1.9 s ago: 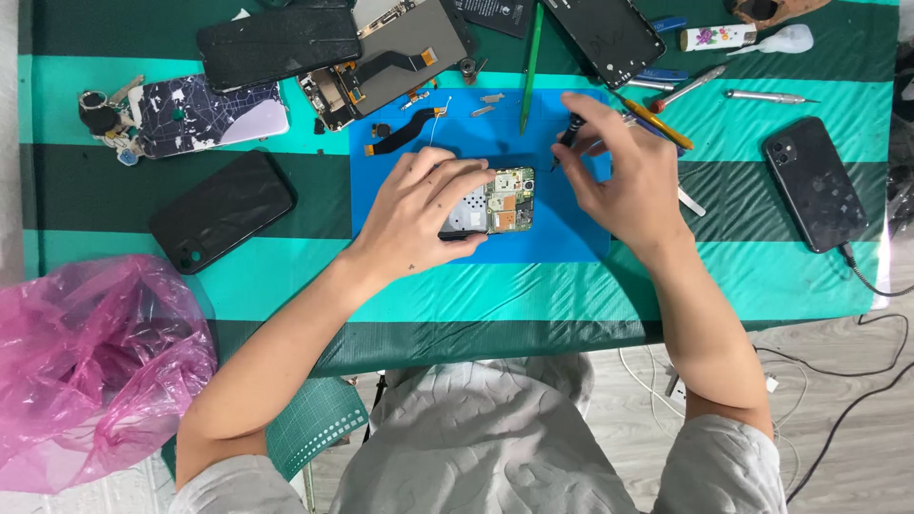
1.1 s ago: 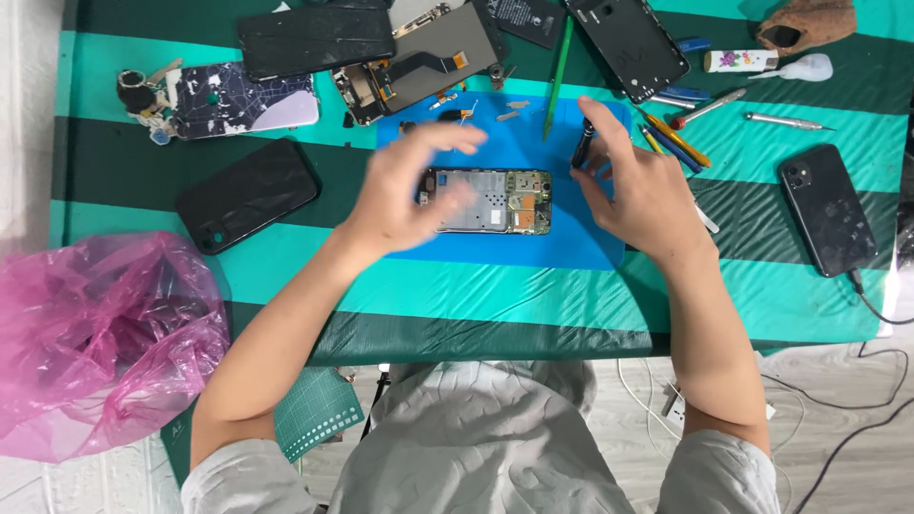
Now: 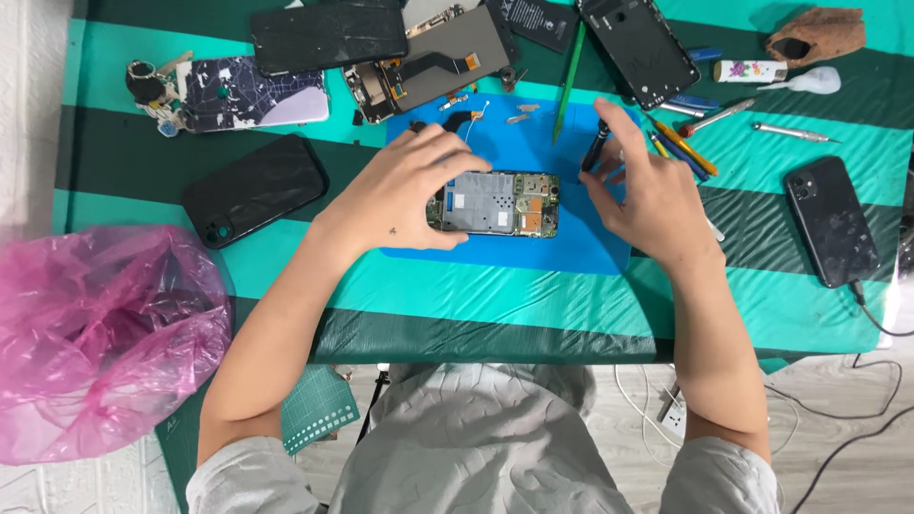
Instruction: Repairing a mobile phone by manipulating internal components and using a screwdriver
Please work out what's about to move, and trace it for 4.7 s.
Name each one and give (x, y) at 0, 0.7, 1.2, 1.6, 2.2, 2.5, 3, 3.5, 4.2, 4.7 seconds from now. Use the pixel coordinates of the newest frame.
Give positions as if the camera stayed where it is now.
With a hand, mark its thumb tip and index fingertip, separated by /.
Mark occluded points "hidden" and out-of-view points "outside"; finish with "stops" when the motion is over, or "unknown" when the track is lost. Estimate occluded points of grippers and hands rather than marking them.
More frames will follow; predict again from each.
black precision screwdriver: (594, 148) (625, 136) (616, 162) (604, 164) (601, 166) (601, 166) (604, 187) (609, 177) (615, 136) (571, 163)
black flex ribbon cable with orange ends: (448, 123) (448, 123) (448, 123) (432, 132) (429, 135) (437, 144) (508, 158) (449, 126) stops
left hand: (467, 239)/(486, 169) (468, 246)/(492, 161) (441, 138)/(443, 120) (417, 148)/(415, 135) (396, 153)/(401, 145) (402, 147)/(413, 118) (463, 163)/(450, 138) (410, 129)/(426, 120) (498, 229)/(507, 187) (507, 222)/(495, 230)
right hand: (589, 177)/(603, 105) (607, 148)/(666, 76) (607, 187)/(602, 119) (596, 178)/(605, 118) (595, 170)/(603, 121) (598, 167)/(607, 118) (562, 189)/(576, 122) (603, 171)/(614, 129) (611, 155)/(644, 81) (559, 177)/(588, 110)

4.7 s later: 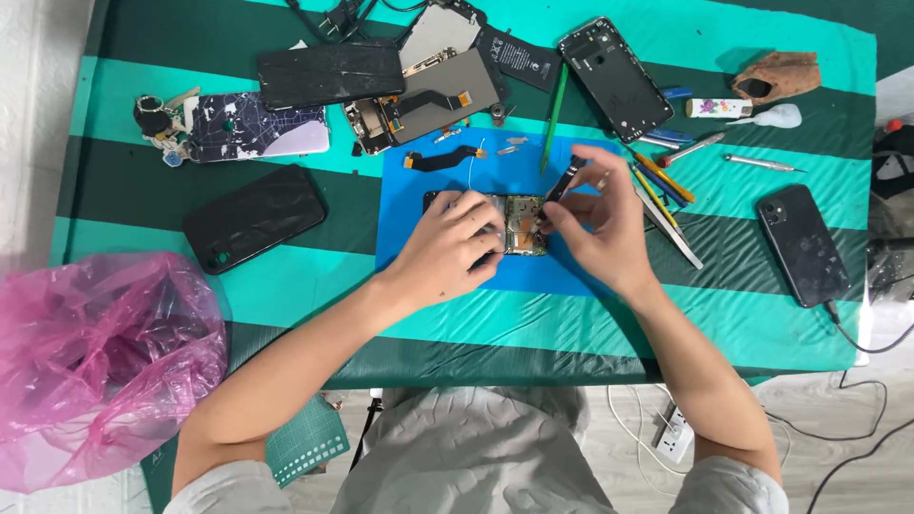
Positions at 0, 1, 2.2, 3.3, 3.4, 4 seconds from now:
black precision screwdriver: (558, 193) (541, 200) (542, 197) (555, 191) (550, 193) (542, 197)
left hand: (500, 249)/(488, 256) (504, 245)/(494, 253) (500, 248)/(493, 251) (489, 247)/(485, 250) (480, 238)/(478, 240) (450, 184)/(452, 190)
right hand: (548, 206)/(573, 145) (538, 209)/(557, 157) (541, 209)/(557, 156) (551, 203)/(575, 144) (549, 204)/(570, 147) (540, 210)/(556, 153)

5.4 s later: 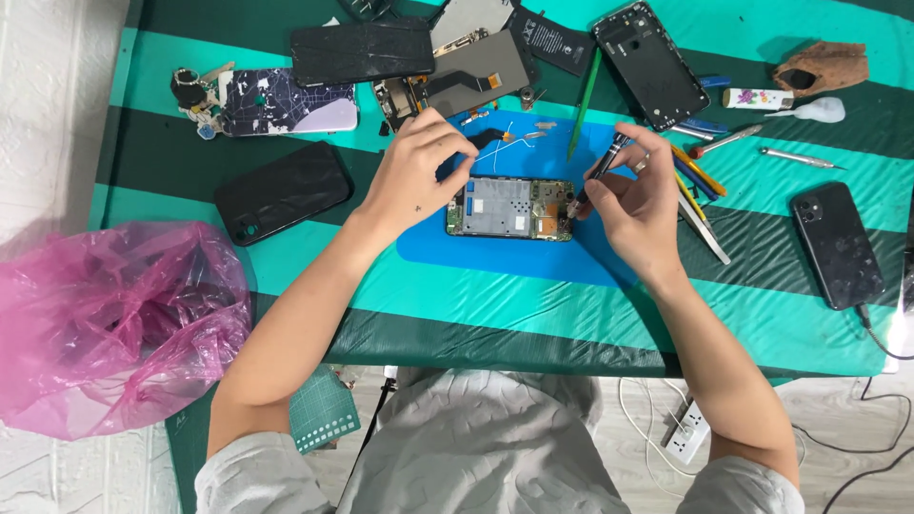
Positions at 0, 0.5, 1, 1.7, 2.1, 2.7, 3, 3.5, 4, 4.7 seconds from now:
opened phone chassis with circuit board: (510, 207) (510, 207) (504, 215) (495, 227) (495, 227) (493, 228) (492, 228) (492, 228) (490, 228) (478, 231)
black precision screwdriver: (601, 167) (617, 166) (626, 171) (586, 181) (585, 182) (571, 185) (570, 185) (575, 181) (578, 183) (595, 169)
left hand: (470, 154)/(478, 158) (505, 210)/(498, 193) (517, 245)/(525, 213) (517, 264)/(541, 204) (516, 266)/(538, 204) (516, 266)/(537, 197) (511, 262)/(536, 195) (514, 263)/(536, 192) (512, 264)/(536, 196) (500, 272)/(529, 204)
right hand: (592, 180)/(619, 121) (604, 175)/(635, 116) (606, 171)/(663, 125) (572, 179)/(602, 132) (564, 184)/(592, 138) (553, 190)/(547, 152) (552, 190)/(564, 140) (563, 194)/(574, 138) (564, 190)/(577, 138) (582, 177)/(635, 110)

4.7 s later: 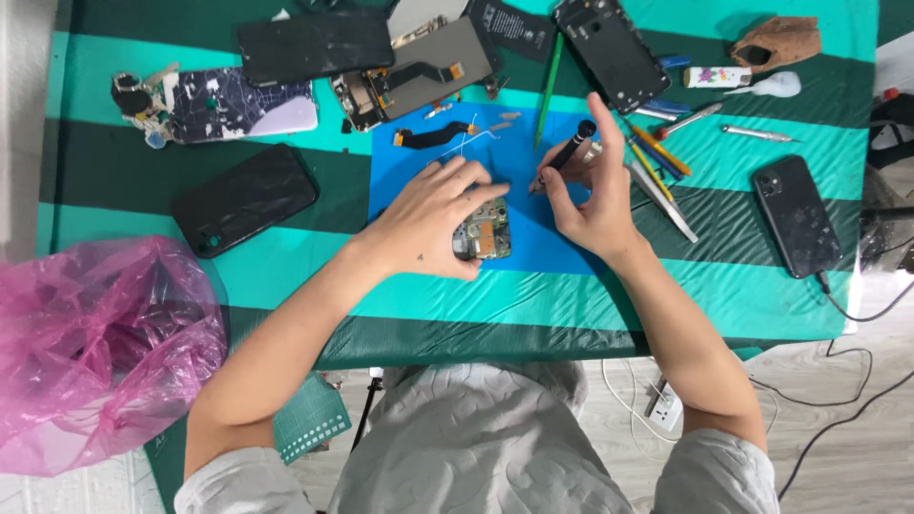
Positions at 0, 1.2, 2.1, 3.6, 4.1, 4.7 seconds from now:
black precision screwdriver: (563, 157) (540, 173) (513, 194) (539, 177) (534, 192) (538, 197)
right hand: (551, 165)/(598, 95) (520, 184)/(537, 161) (494, 204)/(511, 199) (519, 185)/(529, 154) (511, 198)/(520, 182) (516, 194)/(524, 187)

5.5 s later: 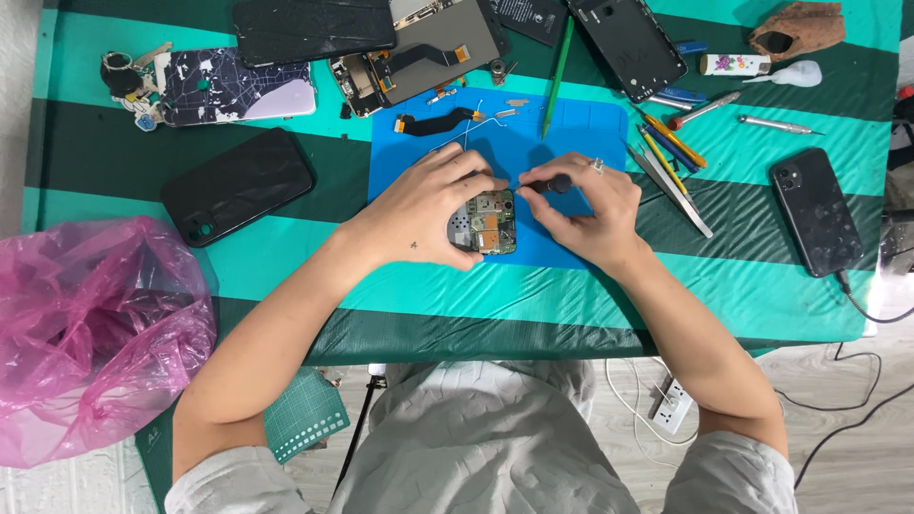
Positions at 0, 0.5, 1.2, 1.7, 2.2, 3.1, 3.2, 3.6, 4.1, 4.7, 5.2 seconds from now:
black precision screwdriver: (547, 184) (557, 172) (544, 162) (538, 164) (537, 164) (523, 170) stops
right hand: (521, 186)/(532, 176) (532, 176)/(552, 165) (527, 176)/(542, 126) (516, 181)/(532, 141) (518, 179)/(536, 150) (509, 187)/(534, 140) (509, 188)/(551, 125) (518, 177)/(535, 138) (509, 181)/(524, 143) (523, 177)/(533, 139) (515, 181)/(525, 148)

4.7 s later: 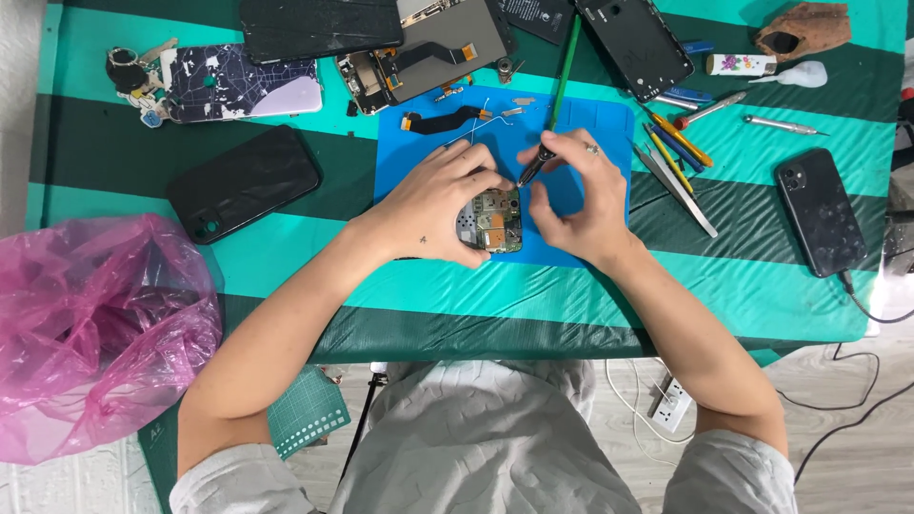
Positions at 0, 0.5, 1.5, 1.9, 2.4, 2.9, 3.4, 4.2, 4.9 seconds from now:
opened phone chassis with circuit board: (461, 220) (461, 219) (461, 221) (461, 220) (460, 220) (460, 221) (461, 221) (461, 215) (469, 190)
black precision screwdriver: (534, 166) (533, 168) (529, 171) (530, 169) (528, 170) (531, 167) (530, 166) (561, 190) (578, 200)
left hand: (483, 258)/(497, 195) (484, 258)/(499, 194) (484, 258)/(498, 194) (482, 257)/(496, 197) (484, 257)/(496, 194) (484, 257)/(499, 197) (483, 257)/(498, 196) (484, 255)/(516, 173) (493, 190)/(530, 180)
right hand: (530, 175)/(542, 137) (522, 178)/(534, 146) (516, 185)/(533, 145) (519, 180)/(536, 141) (515, 185)/(532, 142) (530, 174)/(531, 135) (518, 184)/(534, 137) (541, 195)/(533, 184) (538, 175)/(537, 164)

